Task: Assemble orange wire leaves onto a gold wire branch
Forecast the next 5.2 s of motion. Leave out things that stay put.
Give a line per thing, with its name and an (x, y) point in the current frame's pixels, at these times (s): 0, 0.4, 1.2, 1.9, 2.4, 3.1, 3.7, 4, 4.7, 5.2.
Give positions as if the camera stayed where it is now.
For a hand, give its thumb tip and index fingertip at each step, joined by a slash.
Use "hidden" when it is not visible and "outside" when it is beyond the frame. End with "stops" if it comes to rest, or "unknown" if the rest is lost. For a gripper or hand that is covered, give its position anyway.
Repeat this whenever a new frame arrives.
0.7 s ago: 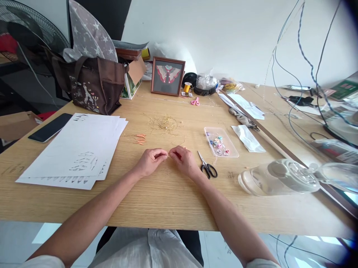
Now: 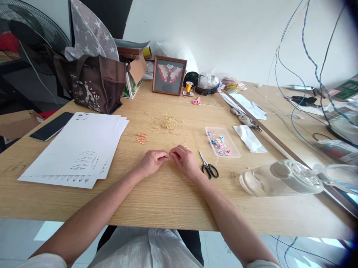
left hand: (168, 159)/(171, 161) (166, 152)/(165, 156) (166, 152)/(165, 155) (166, 151)/(165, 155) (169, 158)/(170, 161) (168, 159)/(169, 161) (166, 154)/(165, 156) (168, 158)/(170, 161) (169, 157)/(170, 160) (167, 152)/(165, 155)

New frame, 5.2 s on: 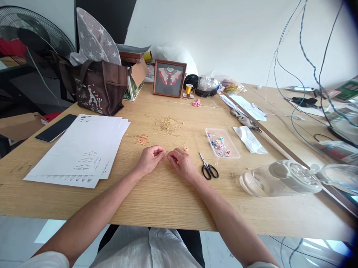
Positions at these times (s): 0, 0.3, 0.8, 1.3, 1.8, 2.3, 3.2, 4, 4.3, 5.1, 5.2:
left hand: (167, 152)/(165, 156) (169, 159)/(171, 161) (166, 152)/(165, 157) (169, 157)/(169, 159) (167, 156)/(167, 158) (168, 153)/(167, 157) (168, 153)/(168, 157) (168, 154)/(168, 156) (168, 153)/(167, 158) stops

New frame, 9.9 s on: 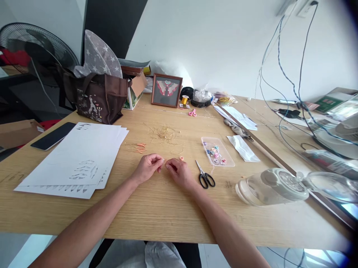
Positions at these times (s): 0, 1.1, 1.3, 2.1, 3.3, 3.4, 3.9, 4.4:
left hand: (165, 160)/(163, 166) (166, 166)/(166, 169) (168, 168)/(168, 171) (167, 168)/(168, 171) (164, 160)/(162, 166) (164, 161)/(163, 166) (167, 166)/(167, 169) (165, 161)/(163, 166)

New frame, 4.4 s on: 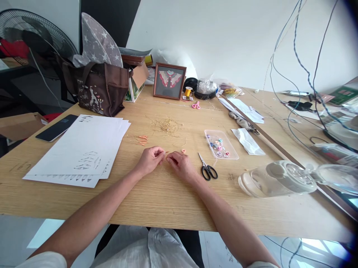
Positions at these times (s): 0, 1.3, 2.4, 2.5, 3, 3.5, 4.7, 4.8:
left hand: (167, 153)/(165, 158) (167, 153)/(168, 159) (169, 157)/(171, 158) (169, 159)/(171, 158) (169, 163)/(172, 156) (171, 157)/(171, 153) (168, 150)/(169, 156) (169, 152)/(170, 155)
right hand: (169, 159)/(167, 162) (173, 151)/(173, 157) stops

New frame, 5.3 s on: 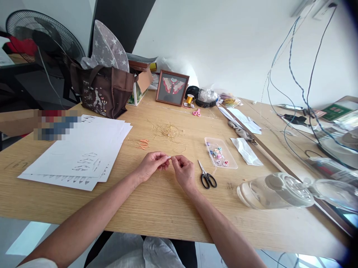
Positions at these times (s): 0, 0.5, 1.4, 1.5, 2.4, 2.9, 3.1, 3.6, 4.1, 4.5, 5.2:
left hand: (170, 156)/(169, 163) (169, 158)/(167, 160) (169, 159)/(168, 162) (167, 156)/(165, 160) (167, 157)/(165, 160) (171, 165)/(170, 167) (170, 160)/(168, 164) (168, 161)/(167, 164) stops
right hand: (173, 157)/(171, 163) (172, 158)/(169, 162) (172, 160)/(169, 164) (169, 163)/(166, 167) (169, 164)/(167, 167) (175, 159)/(173, 161) (172, 161)/(169, 163) stops

